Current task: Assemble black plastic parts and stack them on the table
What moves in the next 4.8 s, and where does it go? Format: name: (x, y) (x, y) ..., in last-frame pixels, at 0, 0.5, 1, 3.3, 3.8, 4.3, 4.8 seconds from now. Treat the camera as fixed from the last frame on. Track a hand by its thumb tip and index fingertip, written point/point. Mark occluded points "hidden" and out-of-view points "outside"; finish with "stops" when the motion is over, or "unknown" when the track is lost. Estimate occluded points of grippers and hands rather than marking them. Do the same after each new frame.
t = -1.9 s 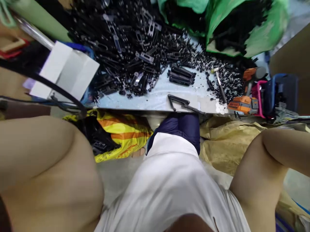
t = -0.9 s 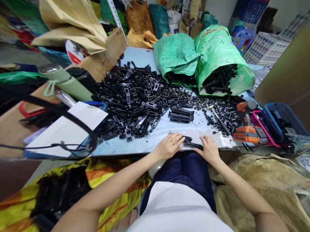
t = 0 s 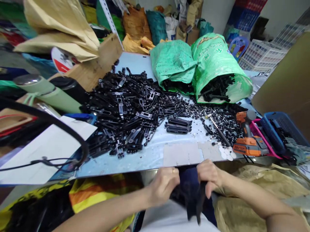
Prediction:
black hinged plastic part: (185, 195) (185, 154) (183, 132) (177, 136) stops
black slotted plastic link: hidden hidden hidden (180, 158) (175, 150) (172, 147) (176, 145)
black plastic bar: hidden hidden hidden (193, 147) (191, 141) (183, 142) (181, 143)
left hand: (176, 174)/(175, 183) (187, 167)/(183, 150) (187, 132)/(183, 123) (182, 160)/(181, 155) (175, 155)/(176, 148) (171, 149)/(172, 142) (175, 150)/(177, 141)
right hand: (206, 194)/(202, 180) (180, 139)/(183, 127) (186, 105)/(187, 100) (195, 154)/(195, 147) (188, 145)/(187, 135) (179, 146)/(178, 138) (181, 146)/(176, 136)

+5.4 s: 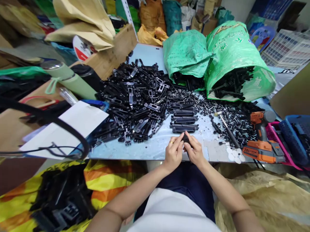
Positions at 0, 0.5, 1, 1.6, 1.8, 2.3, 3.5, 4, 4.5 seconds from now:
black slotted plastic link: (184, 138) (178, 148) hidden hidden hidden hidden (178, 156) (178, 156) hidden
black plastic bar: (187, 140) (187, 151) (189, 147) (183, 149) (186, 148) (183, 148) (188, 150) (188, 150) (190, 150)
thin black plastic strip: hidden hidden hidden (199, 149) (199, 158) (196, 155) (207, 157) (201, 159) (199, 158)
left hand: (181, 144)/(185, 135) (178, 146)/(182, 137) (181, 147)/(186, 143) (193, 144)/(192, 137) (190, 151)/(192, 144) (194, 158)/(191, 147) (172, 142)/(173, 142) (175, 146)/(178, 143) (192, 157)/(194, 148)
right hand: (185, 145)/(184, 132) (192, 130)/(191, 126) (233, 105)/(232, 104) (199, 155)/(198, 146) (203, 161)/(205, 156) (197, 157)/(201, 154) (217, 146)/(214, 145) (201, 150)/(198, 149) (202, 150)/(201, 151)

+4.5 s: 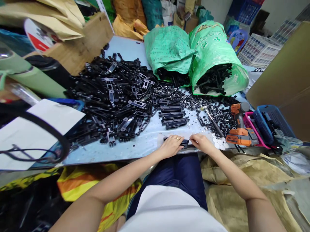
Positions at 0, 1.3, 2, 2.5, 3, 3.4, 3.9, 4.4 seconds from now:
black plastic bar: (180, 140) (188, 168) (179, 137) (168, 131) stops
thin black plastic strip: (189, 146) (198, 168) hidden hidden hidden hidden hidden hidden
black plastic bar: hidden hidden hidden hidden (180, 82) (188, 131) (182, 143) (187, 142)
black slotted plastic link: hidden hidden hidden hidden hidden (172, 139) (159, 143) (178, 136)
left hand: (182, 146)/(183, 138) (182, 154)/(177, 154) (180, 138)/(180, 131) (152, 108)/(154, 105) (137, 102)/(137, 103) (167, 140)/(167, 140) (161, 145)/(162, 139) (179, 139)/(181, 131)
right hand: (191, 139)/(190, 140) (203, 171)/(205, 157) (177, 124)/(177, 118) (173, 81)/(175, 80) (178, 89)/(179, 86) (190, 136)/(188, 131) (182, 145)/(180, 137) (184, 137)/(181, 128)

